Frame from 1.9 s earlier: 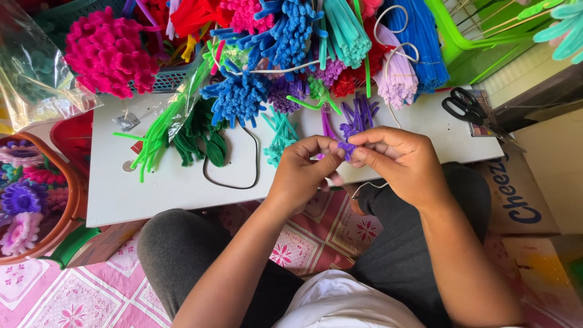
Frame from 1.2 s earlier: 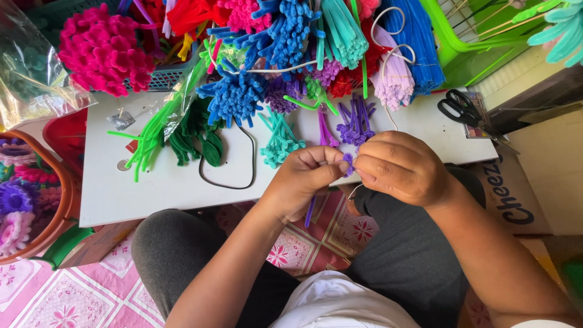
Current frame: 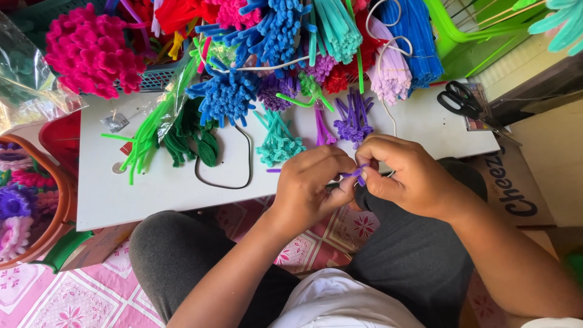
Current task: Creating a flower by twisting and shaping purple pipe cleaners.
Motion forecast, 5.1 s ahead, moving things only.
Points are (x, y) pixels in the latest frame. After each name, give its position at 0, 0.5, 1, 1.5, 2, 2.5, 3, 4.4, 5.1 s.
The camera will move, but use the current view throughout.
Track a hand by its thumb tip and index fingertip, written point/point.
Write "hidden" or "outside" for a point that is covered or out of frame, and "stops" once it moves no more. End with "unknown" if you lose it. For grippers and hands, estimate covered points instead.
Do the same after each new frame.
purple pipe cleaner flower: (357, 175) (350, 166) (337, 151) (338, 151) (344, 153) (348, 164) (355, 174) (357, 174) (353, 166)
left hand: (361, 173)/(359, 169) (349, 173)/(346, 167) (337, 156)/(334, 153) (338, 155)/(334, 152) (344, 156)/(343, 157) (346, 168)/(344, 166) (362, 182)/(360, 179) (354, 173)/(357, 171) (348, 165)/(346, 164)
right hand: (363, 167)/(364, 174) (353, 160)/(350, 160) (344, 159)/(343, 144) (346, 152)/(345, 147) (352, 153)/(348, 147) (358, 162)/(351, 159) (362, 167)/(362, 171) (364, 169)/(360, 172) (354, 154)/(347, 152)

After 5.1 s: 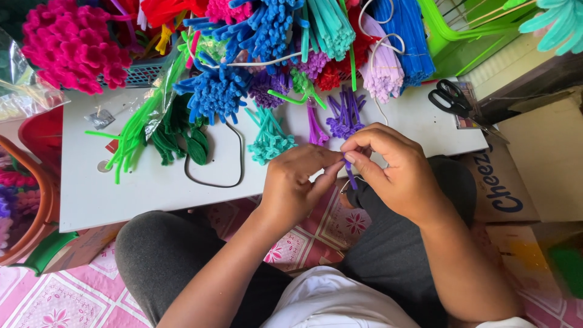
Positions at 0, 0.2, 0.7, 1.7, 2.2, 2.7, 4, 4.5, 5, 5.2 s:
purple pipe cleaner flower: (348, 164) (347, 158) (340, 154) (341, 150) (323, 135) (325, 134) (345, 140) (340, 148) stops
left hand: (343, 164)/(340, 162) (342, 171)/(343, 163) (336, 160)/(333, 156) (339, 154)/(332, 161) (319, 137)/(313, 145) (323, 133)/(316, 143) (344, 159)/(336, 132) (342, 159)/(346, 137) stops
right hand: (349, 152)/(342, 150) (348, 153)/(348, 137) (346, 161)/(343, 150) (345, 155)/(345, 160) (329, 141)/(324, 133) (328, 145)/(327, 138) (352, 140)/(344, 134) (349, 148)/(353, 141) (345, 143)/(351, 146) (346, 141)/(351, 143)

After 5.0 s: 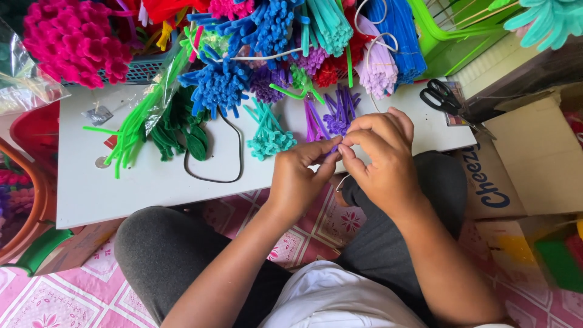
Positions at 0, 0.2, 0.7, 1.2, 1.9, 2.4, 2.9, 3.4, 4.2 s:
left hand: (336, 157)/(339, 141) (335, 156)/(337, 138) (336, 153)/(338, 134) (335, 152)/(337, 134) (337, 152)/(343, 138) (335, 151)/(340, 132) (340, 154)/(347, 137) (338, 152)/(339, 128) (334, 150)/(340, 135)

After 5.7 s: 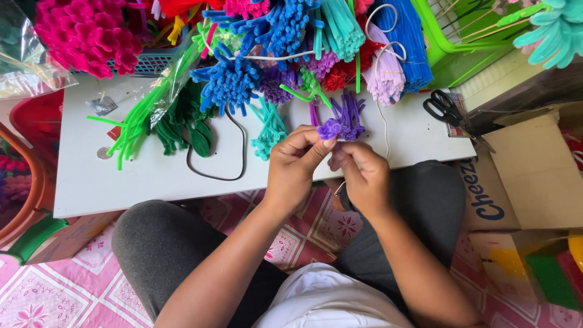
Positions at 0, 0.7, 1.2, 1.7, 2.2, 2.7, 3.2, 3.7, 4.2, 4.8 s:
purple pipe cleaner flower: (329, 131) (315, 124) (318, 125) (347, 148) (346, 146) (347, 144) (347, 150) (351, 156) (360, 177) (363, 184)
left hand: (335, 140)/(335, 144) (319, 129)/(319, 133) (322, 131)/(323, 133) (347, 154)/(342, 155) (346, 146)/(339, 154) (345, 148)/(347, 145) (345, 156)/(352, 155) (348, 164)/(353, 156) (353, 180)/(355, 179) (353, 184)/(356, 189)
right hand: (335, 154)/(329, 167) (331, 173)/(321, 179) (335, 172)/(326, 175) (345, 161)/(353, 151) (346, 153)/(345, 153) (355, 153)/(358, 145) (349, 154)/(350, 154) (381, 166)/(387, 155) (366, 177)/(364, 166) (376, 187)/(374, 175)

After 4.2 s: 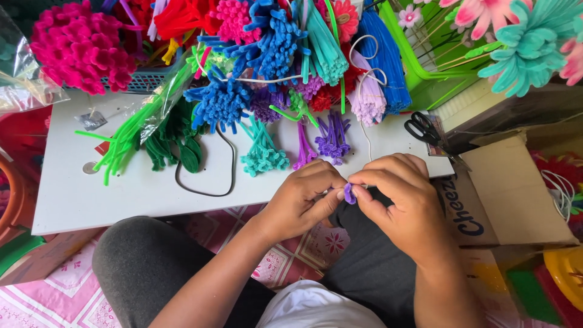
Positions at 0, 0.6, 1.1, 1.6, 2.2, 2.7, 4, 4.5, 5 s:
purple pipe cleaner flower: (349, 193) (352, 200) (350, 206) (343, 193) (340, 186) (338, 180) (271, 133) (324, 163) (323, 164)
left hand: (342, 196)/(344, 195) (342, 200)/(344, 205) (345, 206)/(346, 204) (339, 197)/(344, 193) (335, 190)/(341, 188) (335, 184)/(336, 173) (273, 136)/(281, 136) (319, 168)/(322, 158) (314, 163)/(317, 152)
right hand: (354, 193)/(352, 183) (364, 202)/(362, 191) (356, 206)/(354, 197) (350, 213)/(365, 192) (343, 197)/(343, 190) (332, 184)/(326, 172) (331, 196)/(332, 181) (335, 172)/(331, 153) (325, 168)/(326, 162)

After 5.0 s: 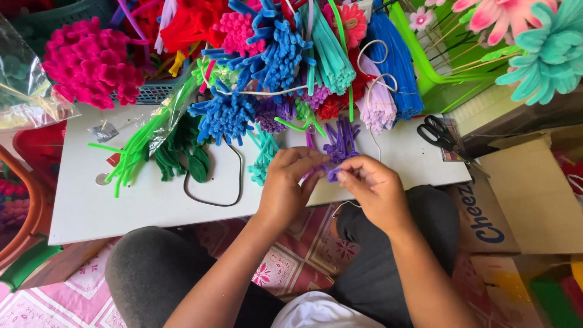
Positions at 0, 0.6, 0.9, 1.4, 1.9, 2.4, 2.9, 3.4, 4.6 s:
long purple pipe cleaner: hidden hidden hidden (307, 130) (432, 155) (316, 175) (313, 174) (322, 162) (261, 190)
left hand: (324, 171)/(327, 160) (291, 174)/(287, 164) (295, 174)/(289, 163) (300, 160)/(294, 138) (322, 193)/(317, 189) (314, 163)/(311, 130) (311, 156)/(308, 151) (317, 161)/(315, 161) (327, 179)/(324, 184)
right hand: (336, 176)/(337, 169) (361, 146)/(358, 139) (308, 119)/(305, 110) (305, 131)/(301, 130) unknown

